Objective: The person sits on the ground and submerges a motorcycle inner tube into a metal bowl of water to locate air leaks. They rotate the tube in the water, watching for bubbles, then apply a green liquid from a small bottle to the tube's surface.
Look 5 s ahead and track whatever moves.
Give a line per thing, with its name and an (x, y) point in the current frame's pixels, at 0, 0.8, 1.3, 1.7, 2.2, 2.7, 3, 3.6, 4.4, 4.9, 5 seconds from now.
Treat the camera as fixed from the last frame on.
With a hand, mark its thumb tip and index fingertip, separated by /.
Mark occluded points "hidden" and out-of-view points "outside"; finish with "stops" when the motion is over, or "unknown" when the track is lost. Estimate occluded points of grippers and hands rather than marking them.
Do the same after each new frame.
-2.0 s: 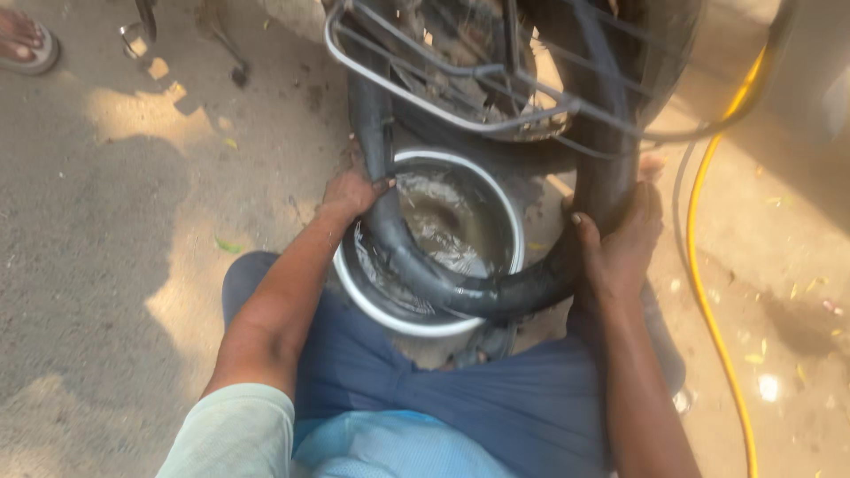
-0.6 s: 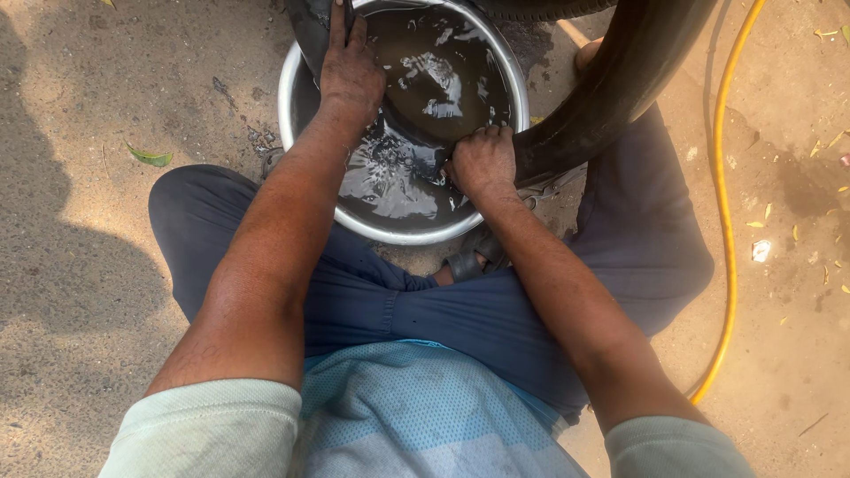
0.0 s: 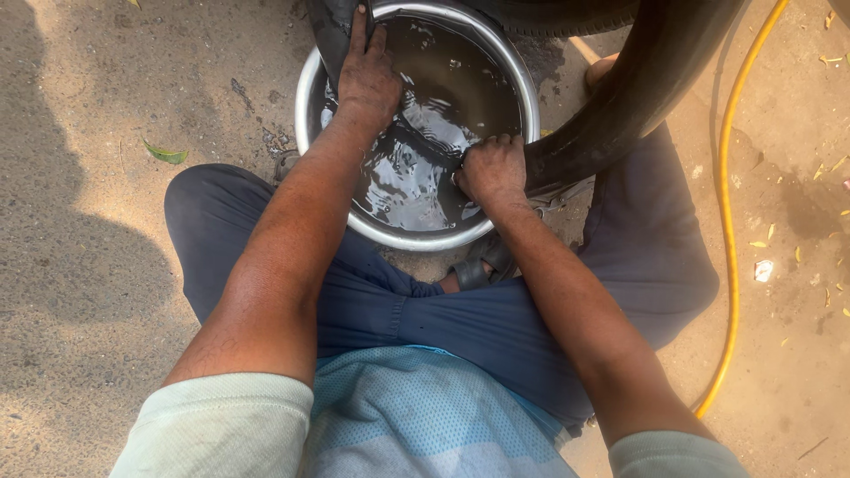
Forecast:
black rubber inner tube: (574, 149) (577, 150) (576, 155) (575, 151) (570, 152) (572, 153) (594, 163) (534, 197) (538, 209) (572, 164) (567, 175)
left hand: (377, 103)/(375, 87) (375, 115)/(375, 91) (378, 115)/(376, 91) (378, 115)/(376, 88) (380, 113)/(381, 87) (387, 120)/(393, 90) (388, 87)/outside outside (388, 31)/(343, 14) (382, 105)/(389, 39) (384, 106)/(387, 47)
right hand: (458, 177)/(485, 164) (459, 179)/(488, 168) (464, 172)/(484, 164) (466, 171)/(484, 165) (472, 165)/(484, 162) (468, 178)/(488, 166) (474, 199)/(499, 175) (567, 110)/(604, 81) (600, 122)/(673, 71) (438, 203)/(480, 178) (428, 197)/(471, 177)

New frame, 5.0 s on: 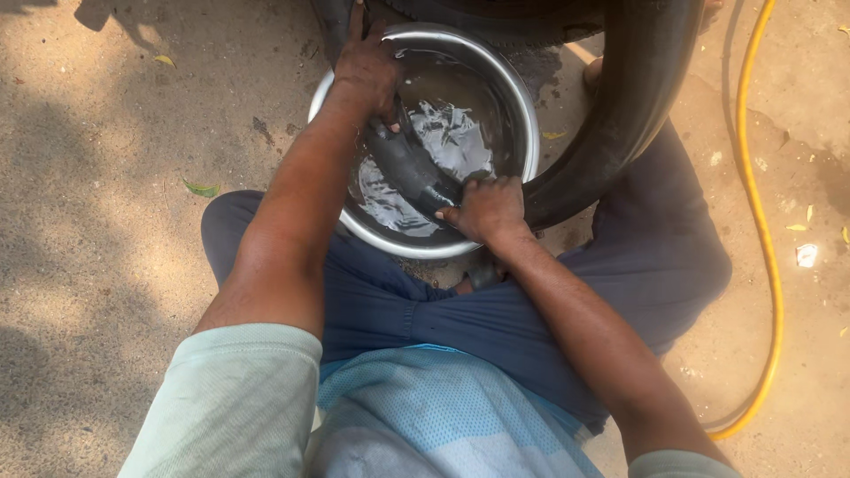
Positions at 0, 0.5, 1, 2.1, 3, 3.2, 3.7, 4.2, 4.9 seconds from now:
black rubber inner tube: (578, 179) (567, 190) (568, 187) (569, 183) (567, 173) (578, 183) (500, 208) (566, 204) (588, 176)
left hand: (390, 129)/(389, 73) (393, 116)/(392, 65) (390, 103)/(389, 66) (391, 104)/(392, 64) (394, 119)/(391, 57) (389, 129)/(354, 35) outside (382, 32)/outside (371, 113)/(374, 41)
right hand: (439, 212)/(481, 190) (436, 201)/(474, 194) (451, 195)/(473, 197) (442, 194)/(472, 195) (434, 203)/(471, 193) (446, 215)/(477, 188) (535, 106)/(585, 70) (597, 25)/outside (458, 239)/(471, 175)

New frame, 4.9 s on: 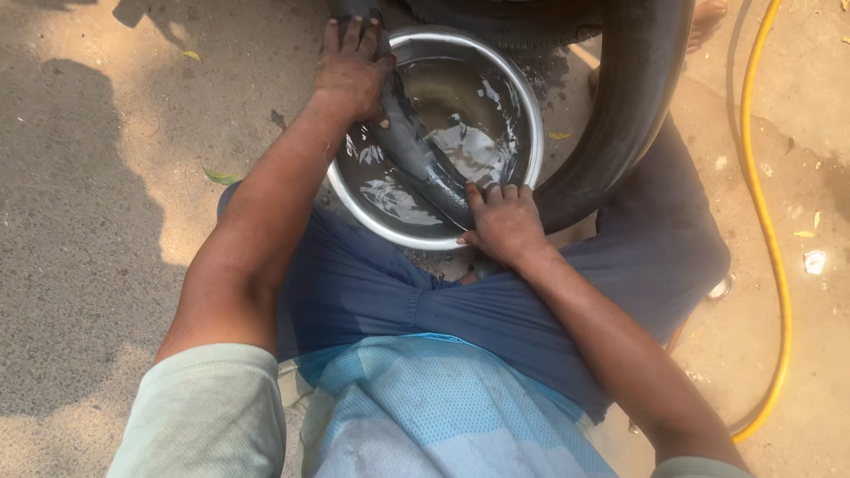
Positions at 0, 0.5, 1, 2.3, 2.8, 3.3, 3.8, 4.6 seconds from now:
black rubber inner tube: (584, 183) (565, 189) (561, 190) (558, 193) (565, 189) (582, 199) (556, 191) (562, 191)
left hand: (380, 121)/(386, 55) (385, 129)/(382, 98) (392, 114)/(381, 96) (397, 95)/(388, 92) (400, 96)/(386, 89) (420, 94)/(411, 81) (401, 94)/(391, 87) (401, 98)/(390, 92)
right hand: (459, 241)/(473, 180) (431, 230)/(453, 172) (435, 214)/(453, 185) (441, 205)/(452, 198) stops

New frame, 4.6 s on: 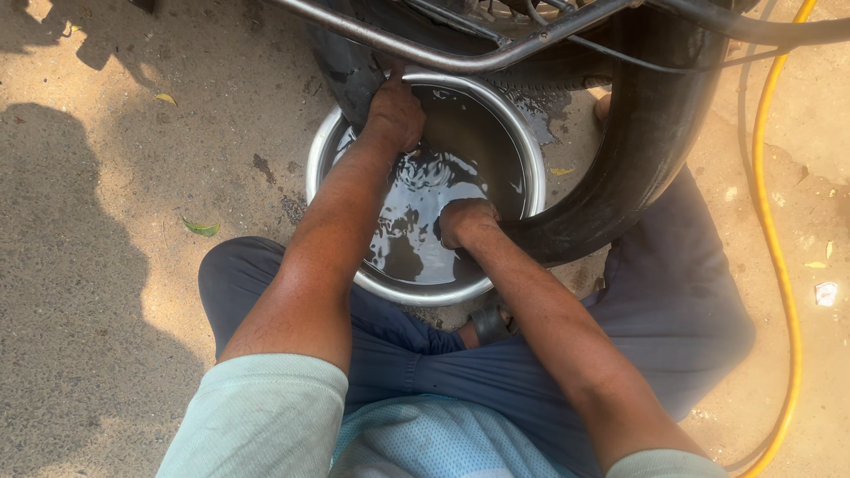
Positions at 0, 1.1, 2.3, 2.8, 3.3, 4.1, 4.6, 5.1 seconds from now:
black rubber inner tube: (578, 226) (567, 253) (630, 171) (594, 219) (579, 231) stops
left hand: (411, 130)/(399, 123) (318, 58)/(256, 19) (365, 53)/(323, 37) (379, 119)/(380, 71) (381, 127)/(381, 86) (387, 105)/(415, 41) stops
right hand: (455, 240)/(464, 231) (629, 219)/(680, 181) (528, 189)/(574, 129) (470, 259)/(475, 201) (447, 258)/(453, 191) (437, 251)/(442, 189) stops

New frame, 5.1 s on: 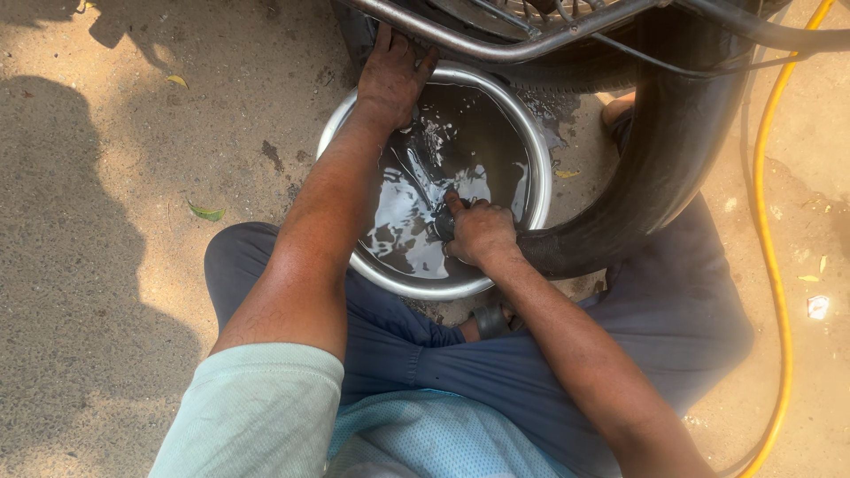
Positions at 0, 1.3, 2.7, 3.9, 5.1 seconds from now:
black rubber inner tube: (591, 242) (588, 241) (559, 253) (578, 234) (576, 245)
round metal bowl: (434, 179) (434, 179) (434, 179) (435, 188) (388, 151)
left hand: (407, 106)/(433, 48) (405, 107)/(434, 48) outside (345, 139)/(327, 132) (368, 97)/(386, 53)
right hand: (450, 252)/(454, 194) (451, 251)/(453, 192) (575, 148)/(606, 120) (437, 278)/(462, 209) (405, 275)/(417, 205)

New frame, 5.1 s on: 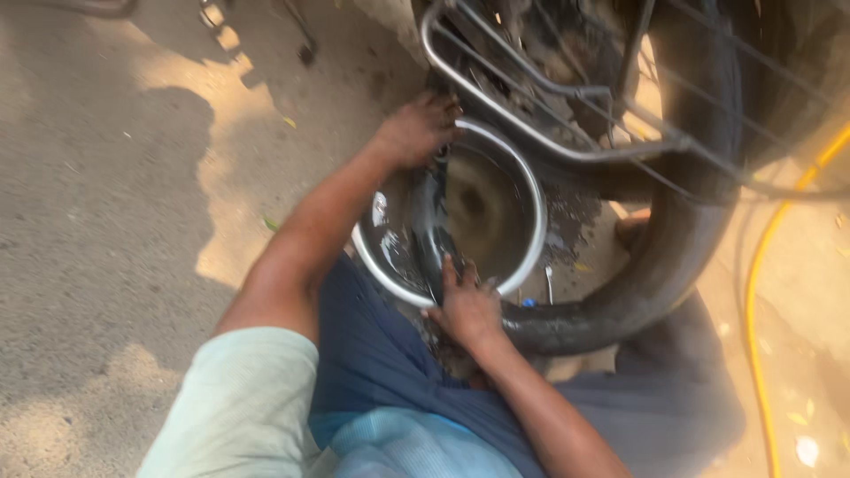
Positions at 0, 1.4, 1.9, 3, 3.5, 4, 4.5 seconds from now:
black rubber inner tube: (584, 323) (589, 325) (585, 327) (589, 324) (586, 325) (583, 322) (567, 328)
left hand: (430, 162)/(454, 133) (437, 134)/(452, 122) (436, 139)/(444, 129) (431, 145)/(452, 121) (432, 142)/(452, 121) (435, 158)/(461, 113) (463, 89)/(440, 49)
right hand: (427, 316)/(452, 256) (412, 276)/(428, 229) (414, 275)/(429, 231) (417, 273)/(429, 234) (415, 274)/(429, 230) (416, 283)/(438, 233) (624, 270)/(699, 253)

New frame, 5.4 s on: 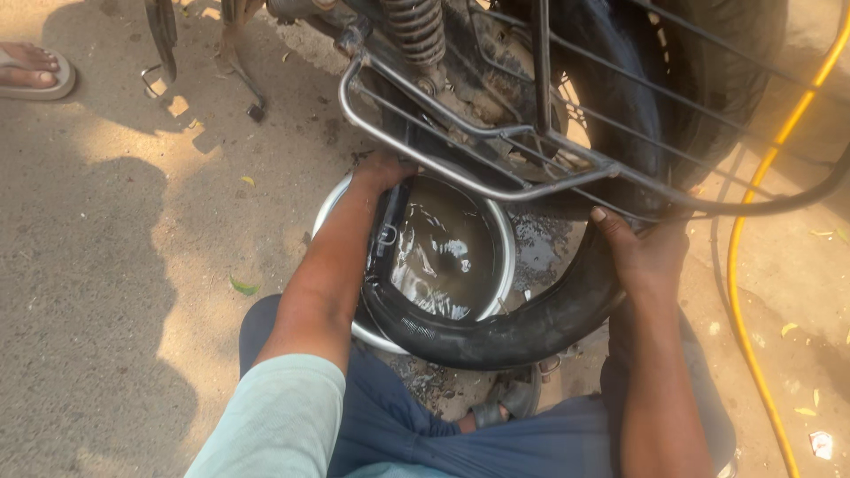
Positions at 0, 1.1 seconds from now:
left hand: (420, 169)/(401, 146) (378, 194)/(397, 159)
right hand: (594, 213)/(662, 181) (406, 353)/(420, 302)

